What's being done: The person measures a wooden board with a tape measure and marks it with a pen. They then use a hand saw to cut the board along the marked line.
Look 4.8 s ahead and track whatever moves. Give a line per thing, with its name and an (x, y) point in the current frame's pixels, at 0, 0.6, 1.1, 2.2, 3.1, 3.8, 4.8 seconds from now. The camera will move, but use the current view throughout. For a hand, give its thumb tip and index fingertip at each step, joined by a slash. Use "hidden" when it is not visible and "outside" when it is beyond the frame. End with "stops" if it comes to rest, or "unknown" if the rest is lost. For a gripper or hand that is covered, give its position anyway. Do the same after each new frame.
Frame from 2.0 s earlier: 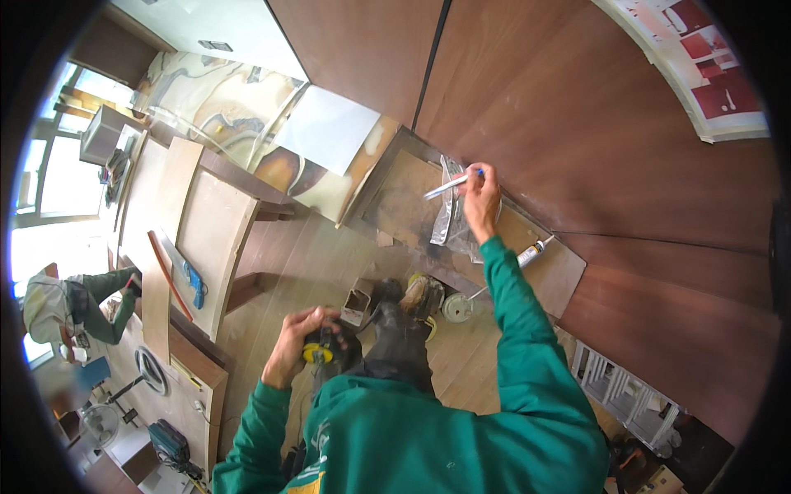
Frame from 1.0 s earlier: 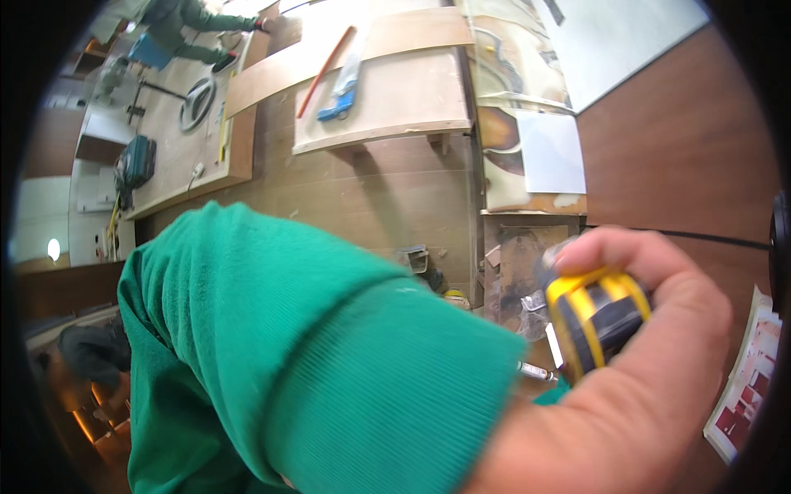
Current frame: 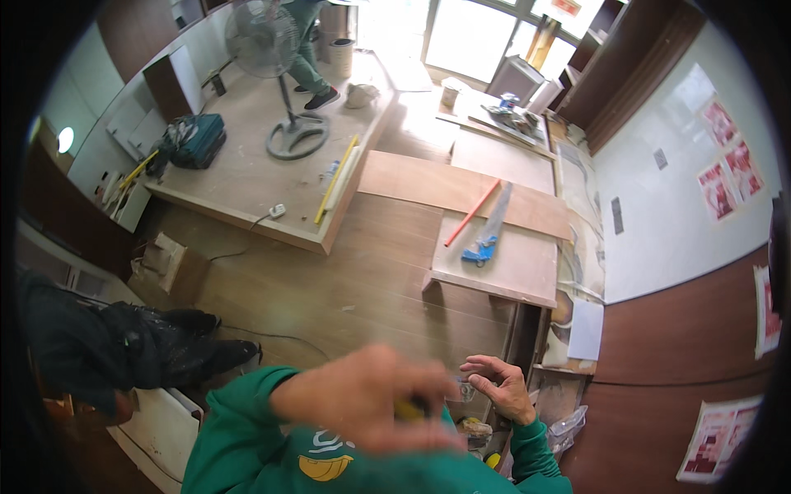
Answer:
yellow and black tape measure: (414, 409) (421, 238) (463, 184) (437, 158) (356, 113) hidden hidden
wide plywood board: (467, 193) (467, 193) (467, 193) (467, 193) (451, 217) (451, 201) (478, 200)
orange plastic pipe: (472, 212) (472, 212) (472, 212) (472, 212) (472, 212) (472, 212) (488, 158)
left hand: (448, 420)/(451, 392) (393, 211)/(403, 224) (321, 222)/(320, 232) (427, 147)/(420, 158) (355, 110)/(347, 112) (367, 123)/(366, 126) (467, 165)/(464, 164)
right hand: (469, 379)/(469, 358) (414, 248)/(413, 226) (478, 182)/(462, 179) (433, 163)/(446, 148) (426, 217)/(448, 210) (432, 217)/(444, 203) (473, 264)/(480, 267)

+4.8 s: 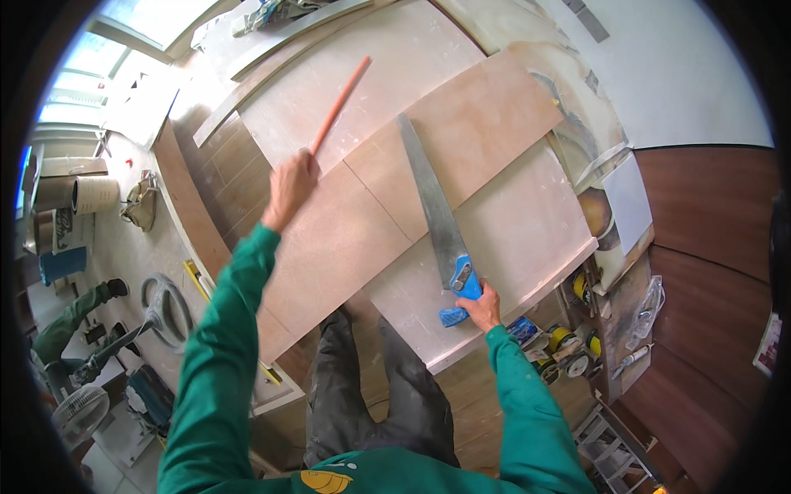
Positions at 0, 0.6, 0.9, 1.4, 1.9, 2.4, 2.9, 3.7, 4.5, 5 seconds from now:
wide plywood board: (389, 198) (380, 209) (360, 225) (319, 263) (324, 260) (329, 257) (318, 265) (335, 285) (259, 222) (249, 200)
hand saw with blue handle: (441, 228) (526, 238) (421, 251) (275, 288) (269, 286) (277, 287) (277, 287) (310, 303) (238, 265) (210, 229)
orange plastic pipe: (337, 109) (342, 92) stops
left hand: (318, 163)/(312, 162) (296, 219)/(287, 237) (279, 227)/(272, 248) (244, 267)/(237, 286) (253, 263)/(248, 280) (260, 260)/(257, 276) (266, 252)/(264, 266) (285, 283)/(288, 304) (227, 192)/(221, 215) (210, 181)/(203, 203)
right hand: (461, 300)/(472, 287) (540, 367)/(546, 348) (506, 365)/(515, 340) (360, 349)/(366, 321) (346, 348)/(351, 321) (352, 353)/(356, 318) (353, 356)/(357, 320) (393, 359)/(391, 327) (324, 346)/(323, 310) (289, 325)/(291, 285)

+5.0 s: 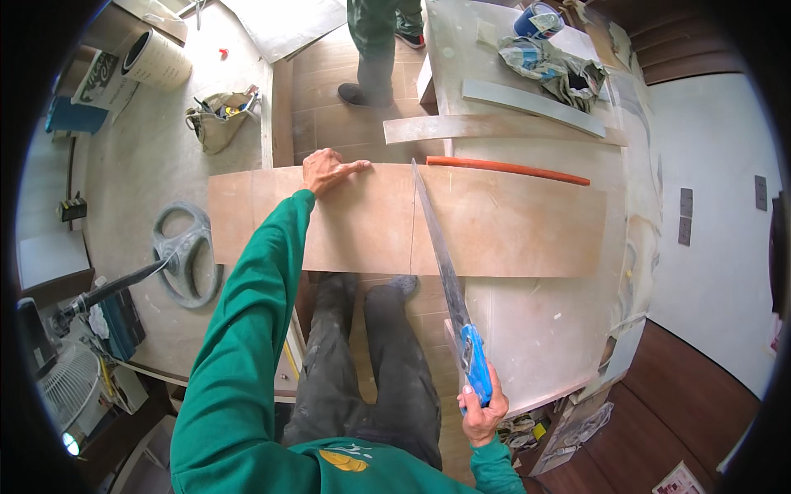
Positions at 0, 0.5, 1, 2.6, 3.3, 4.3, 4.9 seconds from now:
wide plywood board: (408, 220) (406, 219) (402, 216) (398, 225) (391, 218) (396, 222) (421, 221)
hand saw with blue handle: (452, 290) (431, 273) (428, 273) (399, 236) (407, 233) (407, 198) (400, 182)
narrow wooden strip: (504, 128) (504, 128) (520, 122) (527, 128) stops
left hand: (367, 165)/(335, 175) (354, 172)/(328, 184) (429, 130)/(426, 116) (403, 171)/(392, 181) (403, 167)/(393, 178) (398, 223)/(380, 188) (391, 222)/(376, 191)
right hand: (468, 387)/(482, 359) (441, 376)/(459, 344) (442, 383)/(460, 351) (391, 313)/(411, 286) (398, 312)/(419, 287) (400, 252)/(423, 225) (390, 226)/(414, 198)

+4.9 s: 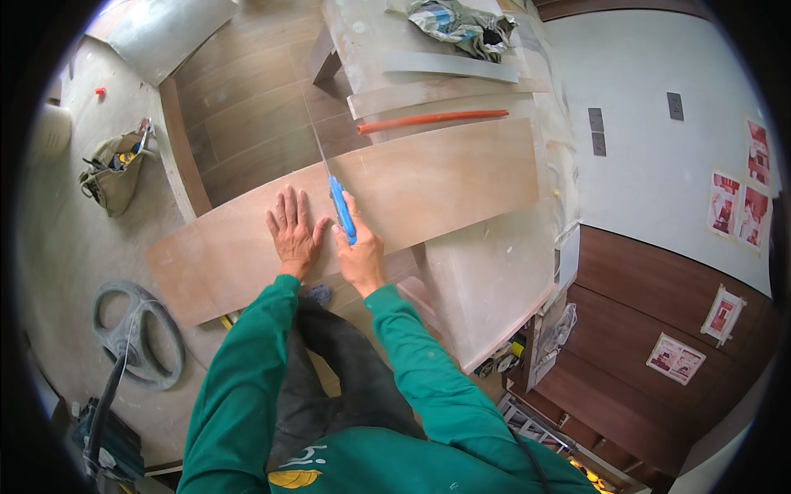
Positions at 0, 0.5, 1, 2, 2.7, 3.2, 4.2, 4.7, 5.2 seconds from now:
wide plywood board: (356, 207) (338, 216) (336, 217) (332, 217) (342, 217) (340, 217) (336, 217) (332, 217) hidden
hand saw with blue handle: (331, 179) (350, 199) (344, 182) (371, 276) (351, 184) (340, 176) (343, 182) (341, 200) (344, 202)
right hand: (335, 226)/(350, 191) (362, 257)/(374, 226) (357, 247)/(368, 218) (397, 357)/(403, 325) (363, 250)/(374, 221) (351, 232)/(360, 202) (357, 245)/(368, 215) (377, 253)/(371, 232) (377, 256)/(370, 237)

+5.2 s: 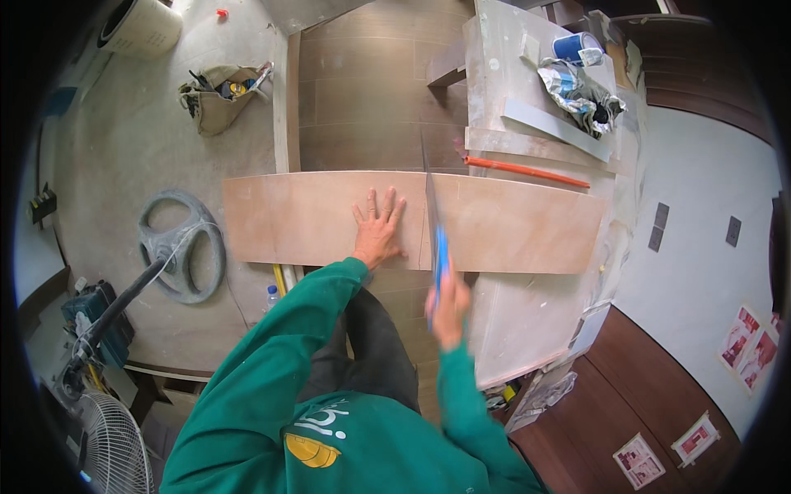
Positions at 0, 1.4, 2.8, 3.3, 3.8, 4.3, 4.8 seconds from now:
hand saw with blue handle: (435, 216) (431, 272) (430, 293) (436, 198) (435, 190) (435, 196) (433, 214)
right hand: (446, 273)/(444, 253) (436, 342)/(441, 319) (436, 364)/(441, 341) (441, 241)/(445, 228) (446, 231)/(448, 215) (445, 242)/(447, 225) (440, 270)/(442, 253)

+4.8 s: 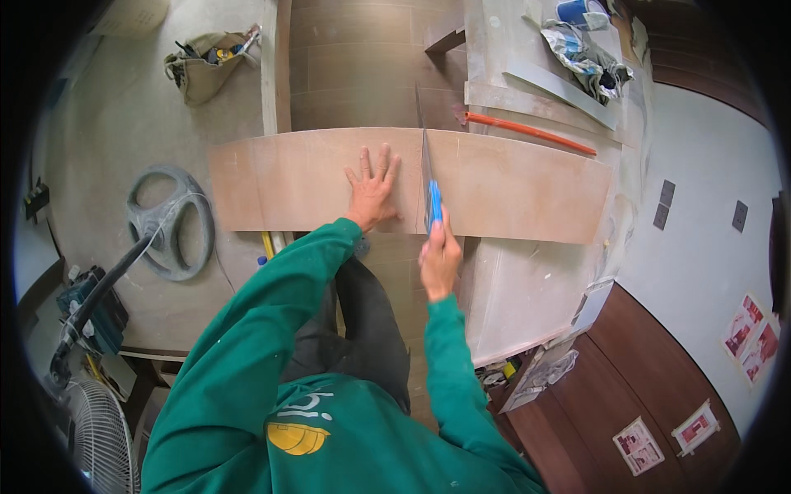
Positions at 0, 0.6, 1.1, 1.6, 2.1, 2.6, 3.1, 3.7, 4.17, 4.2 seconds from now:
hand saw with blue handle: (429, 173) (430, 255) (426, 246) (426, 249) (422, 189) (425, 212) (422, 262) (423, 236) (421, 275) (422, 266)
right hand: (437, 232)/(440, 215) (441, 333)/(442, 310) (432, 318)/(437, 295) (433, 317)/(438, 293) (425, 249)/(433, 229) (429, 264)/(434, 242) (428, 329)/(430, 304) (427, 301)/(431, 279) (428, 345)/(431, 320) (428, 340)/(432, 315)

